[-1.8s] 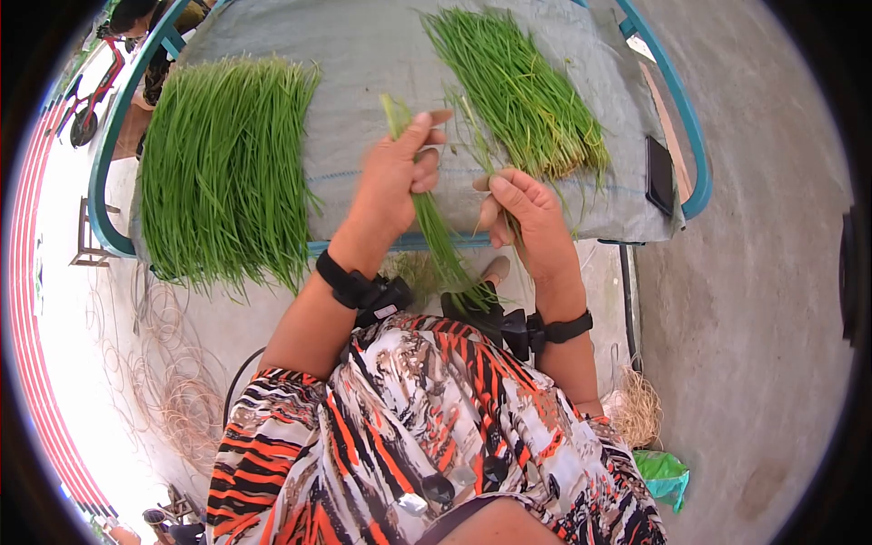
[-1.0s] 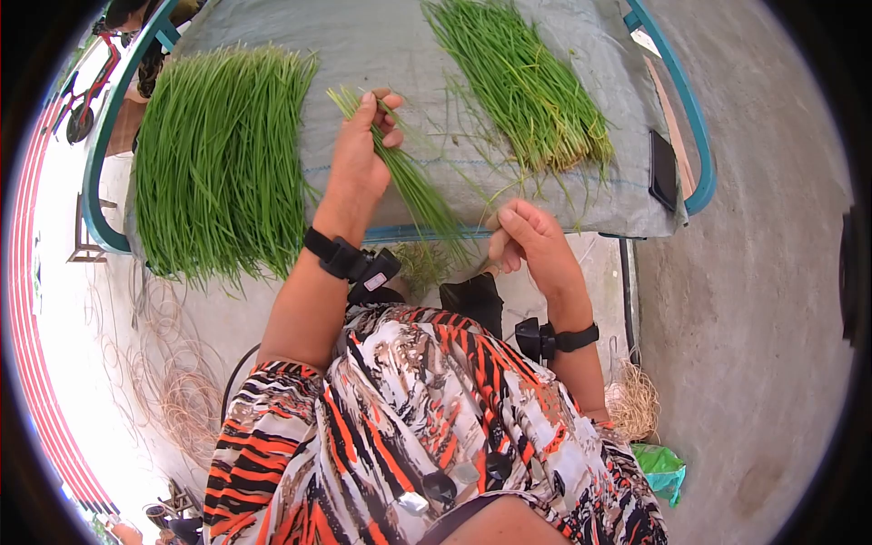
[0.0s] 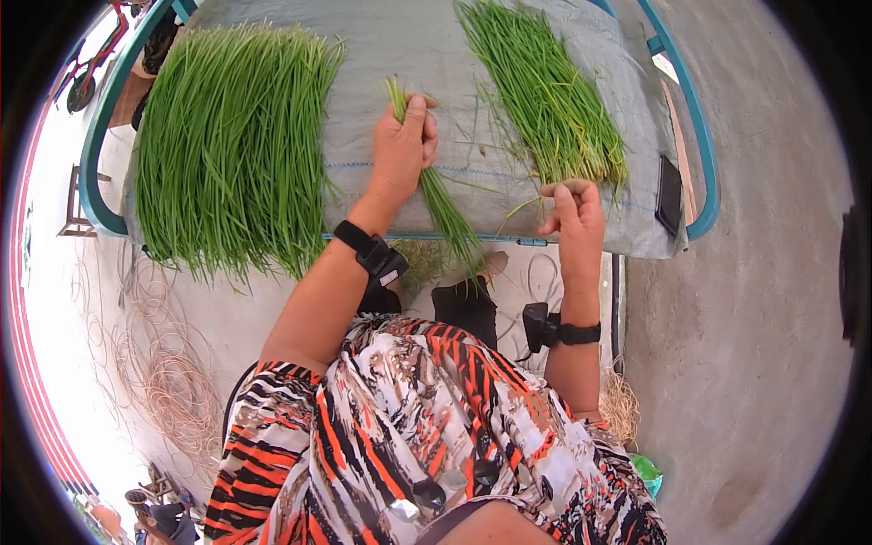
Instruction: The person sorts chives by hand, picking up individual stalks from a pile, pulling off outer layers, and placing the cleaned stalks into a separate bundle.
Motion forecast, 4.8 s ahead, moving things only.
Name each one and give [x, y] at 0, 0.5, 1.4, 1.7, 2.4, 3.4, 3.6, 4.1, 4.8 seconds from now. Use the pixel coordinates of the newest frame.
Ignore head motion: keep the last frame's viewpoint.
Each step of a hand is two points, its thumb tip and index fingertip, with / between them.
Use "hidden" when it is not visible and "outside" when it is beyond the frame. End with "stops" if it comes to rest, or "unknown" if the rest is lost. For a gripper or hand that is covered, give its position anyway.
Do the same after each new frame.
bunch of green chives: [429, 180] [440, 180] [418, 178] [407, 176] [406, 169] [507, 168] [526, 189] [518, 196] [481, 165]
single chive stalk: hidden hidden hidden hidden hidden [530, 157] [500, 142] [477, 138] [537, 171]
left hand: [417, 98]/[432, 108] [440, 99]/[449, 111] [411, 97]/[420, 106] [399, 94]/[408, 103] [400, 92]/[410, 101] [511, 174]/[527, 143] [506, 189]/[527, 174] [494, 191]/[499, 186] [548, 136]/[549, 151]
right hand: [559, 190]/[555, 190] [619, 206]/[611, 198] [557, 244]/[555, 235] [560, 226]/[561, 214] [526, 156]/[531, 156] [550, 180]/[543, 178] [543, 193]/[538, 184] [537, 204]/[531, 190] [525, 188]/[521, 163]

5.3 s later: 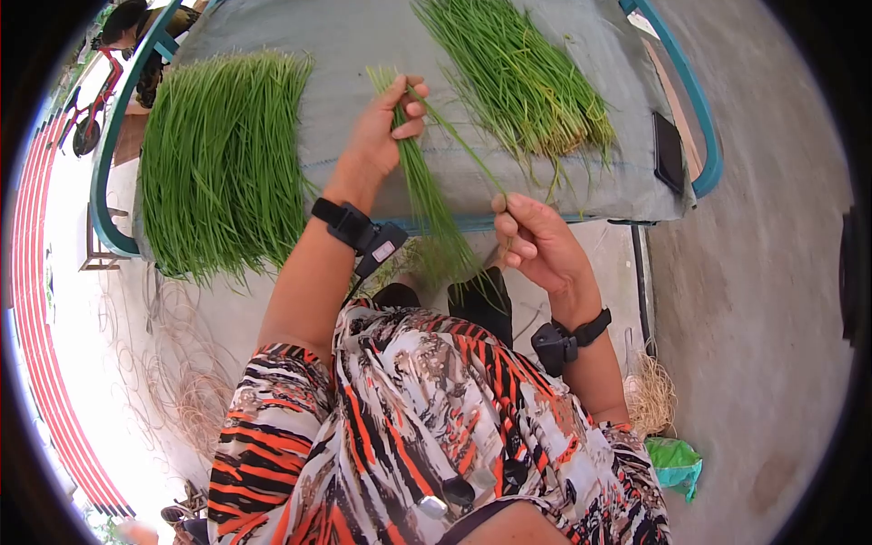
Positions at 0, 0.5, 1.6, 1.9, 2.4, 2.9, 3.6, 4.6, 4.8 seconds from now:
bunch of green chives: [416, 173] [410, 175] [416, 169] [404, 159] [244, 58] [236, 105] hidden hidden hidden
single chive stalk: [458, 139] [463, 153] [458, 161] [434, 138] hidden hidden hidden hidden hidden
few thin chive stalks: hidden hidden hidden hidden hidden hidden hidden [483, 116] [467, 122]
left hand: [398, 77]/[416, 83] [381, 77]/[399, 78] [395, 76]/[410, 82] [385, 71]/[403, 75] [259, 50]/[259, 58] [259, 65]/[244, 58] [402, 99]/[400, 99] [459, 126]/[457, 115] [467, 142]/[479, 128]
right hand: [520, 195]/[498, 206] [531, 229]/[514, 237] [512, 257]/[500, 255] [502, 269]/[491, 267] [490, 279]/[481, 282] [490, 283]/[480, 283] [493, 228]/[490, 216] [524, 160]/[519, 165] [510, 166]/[505, 170]

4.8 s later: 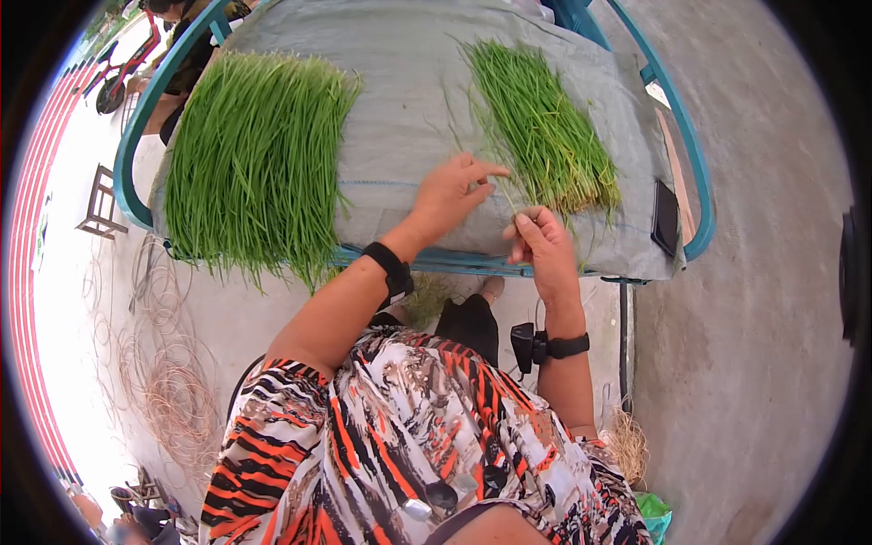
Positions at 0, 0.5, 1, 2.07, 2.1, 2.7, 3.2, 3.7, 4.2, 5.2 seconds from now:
few thin chive stalks: [490, 170] [470, 157] [484, 181] [427, 140] [425, 135] [447, 158] [461, 140] [429, 217] [432, 215] [458, 210]
left hand: [488, 188]/[500, 178] [490, 199]/[495, 192] [492, 197]/[494, 192] [437, 138]/[455, 131] [426, 131]/[446, 122] [458, 150]/[464, 122] [472, 147]/[475, 140] [508, 202]/[516, 186] [509, 206]/[514, 193] [501, 202]/[500, 208]
right hand: [522, 216]/[516, 219] [509, 205]/[502, 218] [514, 258]/[518, 252] [540, 214]/[546, 210] [539, 211]/[544, 206] [532, 197]/[536, 196] [542, 198]/[542, 195] [533, 207]/[534, 202] [528, 210]/[529, 204] [560, 205]/[557, 202]

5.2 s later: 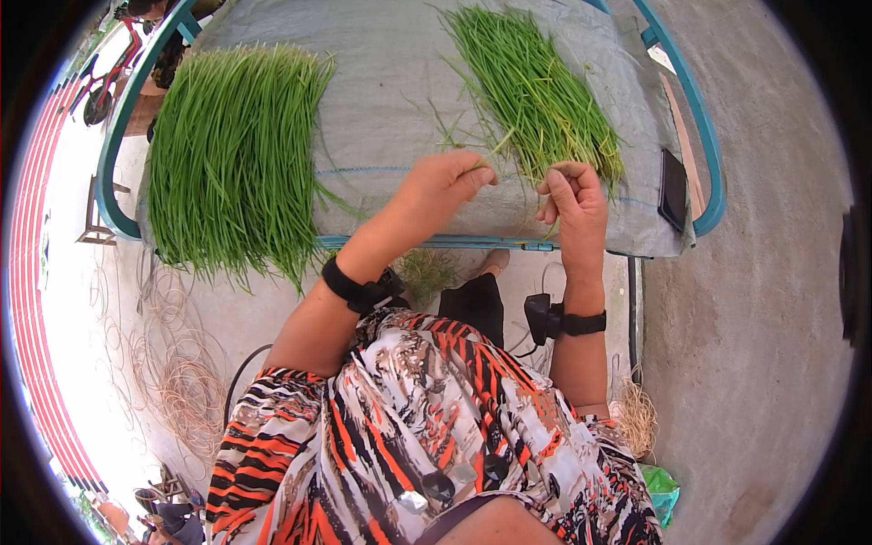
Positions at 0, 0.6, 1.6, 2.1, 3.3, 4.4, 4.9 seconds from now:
few thin chive stalks: [443, 184] [427, 226] [405, 194] [409, 196] [437, 181] [437, 171] [412, 178]
single chive stalk: hidden hidden [497, 125] [491, 141] [492, 168] [479, 167] [432, 132]
left hand: [488, 173]/[488, 181] [466, 165]/[479, 182] [408, 115]/[429, 123] [423, 117]/[442, 126] [461, 183]/[466, 167] [451, 101]/[473, 116] [391, 81]/[411, 85]
right hand: [553, 174]/[551, 171] [528, 217]/[526, 214] [530, 176]/[537, 174] [524, 178]/[531, 176] [535, 177]/[527, 183] [541, 196]/[536, 183] [501, 197]/[490, 215]

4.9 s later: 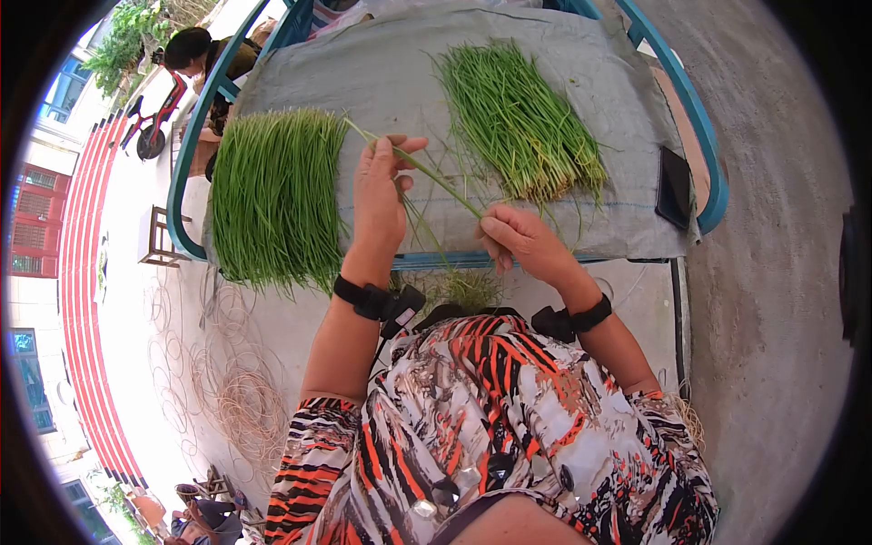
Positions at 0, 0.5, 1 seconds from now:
single chive stalk: [429, 173] [446, 206] [440, 220]
left hand: [383, 141]/[401, 139] [369, 158]/[383, 155] [372, 157]/[384, 157]
right hand: [486, 223]/[481, 238] [510, 252]/[504, 263] [501, 271]/[489, 269]

